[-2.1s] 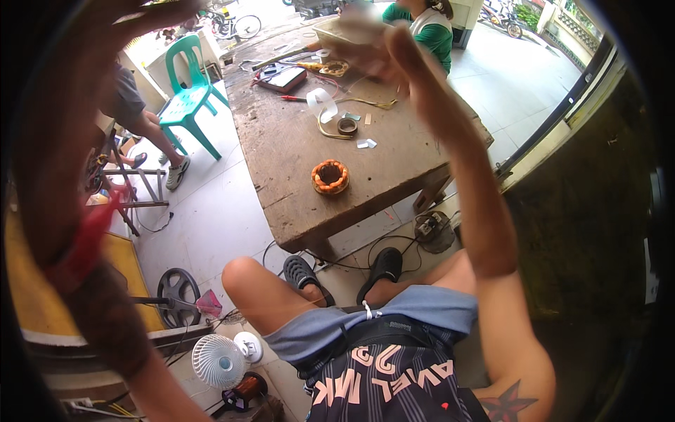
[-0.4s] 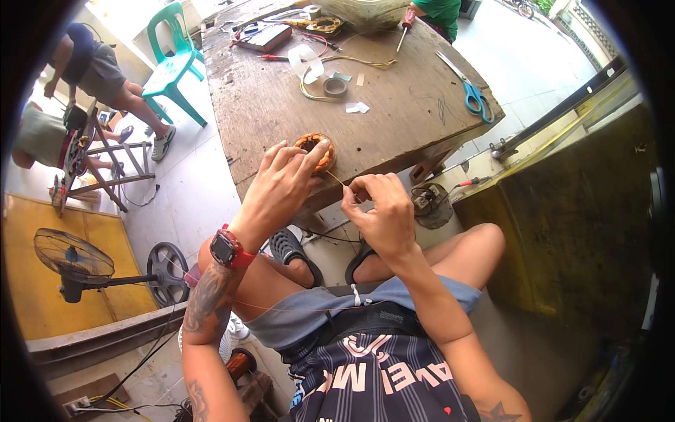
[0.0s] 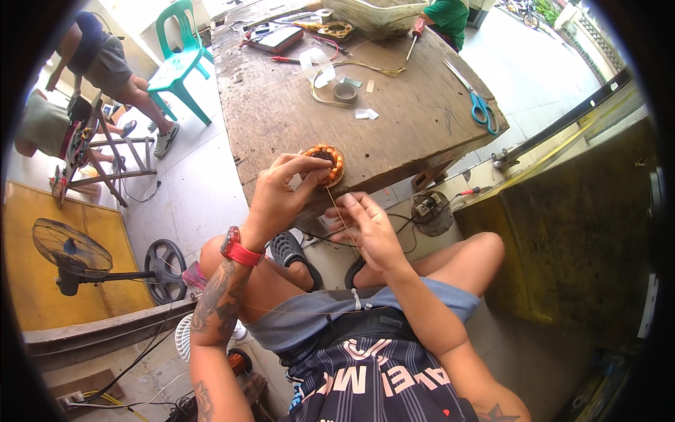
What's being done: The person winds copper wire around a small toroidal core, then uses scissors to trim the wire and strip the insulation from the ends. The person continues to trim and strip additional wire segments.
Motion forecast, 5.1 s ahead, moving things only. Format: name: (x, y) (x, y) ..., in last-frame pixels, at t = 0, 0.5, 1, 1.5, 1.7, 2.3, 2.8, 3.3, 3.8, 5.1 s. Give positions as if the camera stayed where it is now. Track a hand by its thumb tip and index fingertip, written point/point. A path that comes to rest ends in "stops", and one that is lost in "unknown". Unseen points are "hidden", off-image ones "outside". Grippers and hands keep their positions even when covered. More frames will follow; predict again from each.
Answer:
long strand of copper wire: (336, 208) (337, 194) (325, 183) (321, 175) hidden hidden hidden (326, 190) (328, 193) (341, 193)
left hand: (321, 179)/(322, 152) (325, 201)/(317, 188) (322, 190)/(320, 186) (313, 184)/(313, 173) (309, 179)/(312, 168) (313, 174)/(313, 164) (317, 179)/(314, 170) (317, 198)/(317, 203) (332, 223)/(324, 216) (314, 181)/(316, 175)
right hand: (340, 201)/(335, 200) (332, 199)/(325, 200) (331, 187)/(338, 168) (327, 184)/(325, 171) (328, 180)/(325, 168) (330, 174)/(327, 166) (331, 170)/(332, 161) (329, 201)/(325, 203) (332, 195)/(322, 202) (359, 205)/(359, 219)

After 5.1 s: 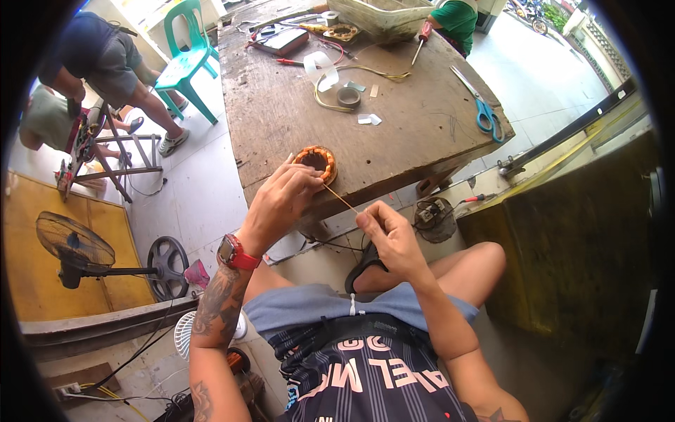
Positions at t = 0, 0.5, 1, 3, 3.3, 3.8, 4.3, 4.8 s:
long strand of copper wire: (341, 199) (403, 204) (461, 258) (456, 213) (353, 182) (329, 205) (390, 210) (479, 195)
right hand: (358, 212)/(359, 225) (511, 248)/(505, 237) unknown

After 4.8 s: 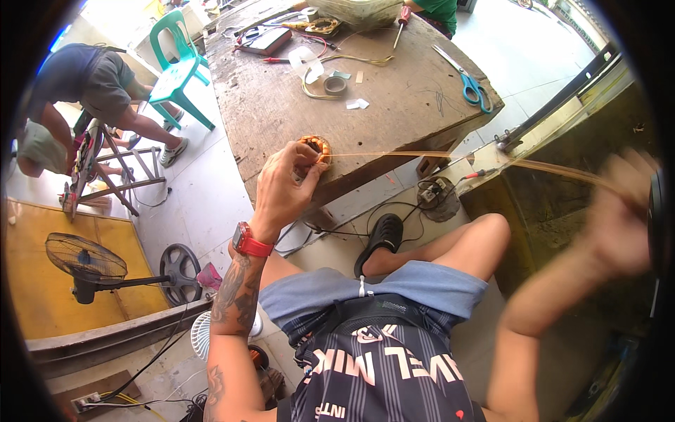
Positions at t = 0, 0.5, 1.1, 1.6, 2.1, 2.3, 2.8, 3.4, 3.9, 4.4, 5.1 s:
long strand of copper wire: (464, 157) (465, 234) (316, 194) (422, 175) (471, 188) (337, 183) (329, 184) (356, 197) (414, 137) (516, 141) (329, 195)
left hand: (318, 166)/(311, 159) (318, 168)/(317, 166) (314, 172)/(314, 168) (321, 168)/(317, 159) (322, 169)/(314, 170) (319, 172)/(316, 170) (318, 174)/(316, 173) (323, 171)/(315, 170) (326, 167)/(319, 161) (320, 166)/(317, 160) (312, 176)/(313, 168)

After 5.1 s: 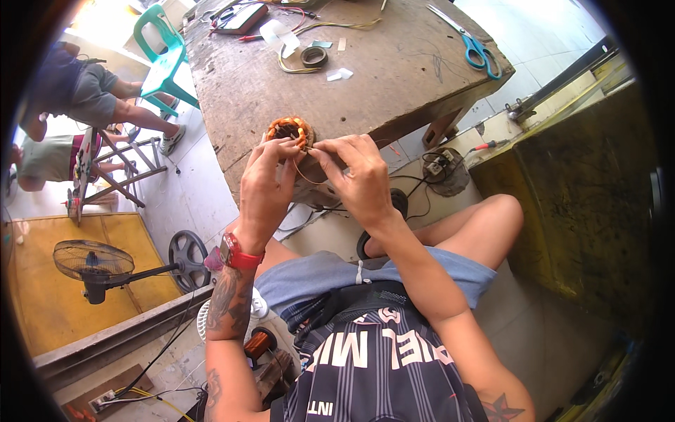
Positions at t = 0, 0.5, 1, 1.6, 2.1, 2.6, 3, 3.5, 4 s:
long strand of copper wire: (312, 180) (367, 144) (336, 166) (312, 184) (368, 139) (393, 194) (305, 188) (352, 139) (389, 149)
left hand: (293, 160)/(293, 151) (299, 155)/(294, 143) (295, 152)/(292, 150) (296, 156)/(292, 149) (302, 148)/(293, 141) (294, 151)/(291, 150) (295, 156)/(292, 149) (298, 152)/(296, 142) (296, 149)/(287, 147)
right hand: (326, 157)/(330, 150) (452, 176)/(461, 135) unknown

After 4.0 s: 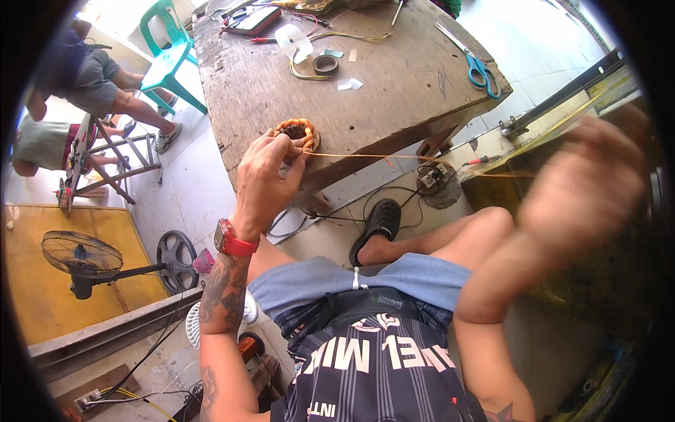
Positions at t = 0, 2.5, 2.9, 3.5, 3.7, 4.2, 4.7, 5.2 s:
copper-wound toroidal core: (298, 137) (298, 142) (296, 140) (295, 140) (296, 140) (295, 140) (296, 140) (266, 132)
long strand of copper wire: (411, 157) (351, 147) (448, 145) (333, 153) (335, 176) (345, 163) (419, 109) (276, 155)
left hand: (303, 154)/(295, 151) (304, 159)/(302, 148) (302, 159)/(298, 152) (301, 162)/(297, 157) (302, 160)/(299, 157) (304, 157)/(299, 152) (305, 155)/(302, 145) (266, 152)/(266, 140)
right hand: (596, 134)/(587, 105) (392, 175)/(404, 146) (645, 188)/(646, 165) (335, 164)/(337, 155) (357, 254)/(340, 228) (340, 109)/(335, 104) (543, 115)/(564, 82) (282, 178)/(279, 157)

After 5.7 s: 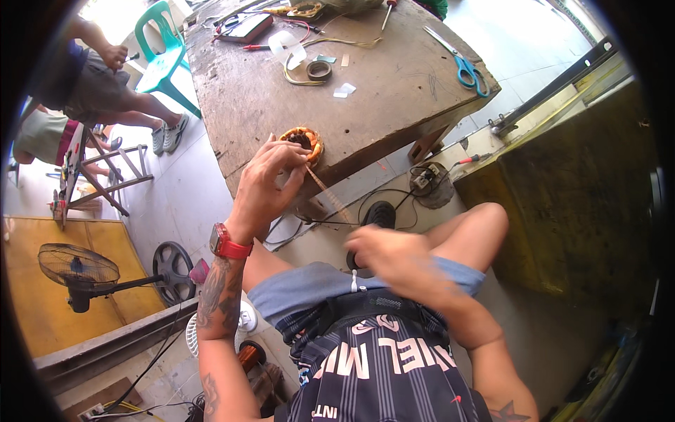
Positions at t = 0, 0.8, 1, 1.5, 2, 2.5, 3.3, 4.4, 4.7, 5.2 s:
long strand of copper wire: (329, 194) (335, 210) (330, 176) (314, 183) (409, 124) (321, 201) (393, 145) (333, 141) (366, 139) (327, 179)
right hand: (358, 240)/(359, 239) (364, 176)/(370, 172) (349, 189)/(355, 183) (346, 110)/(340, 106) (514, 108)/(539, 117) (351, 173)/(356, 170) (420, 168)/(446, 141) (336, 132)/(342, 119) (411, 133)/(427, 105) (353, 163)/(356, 156)

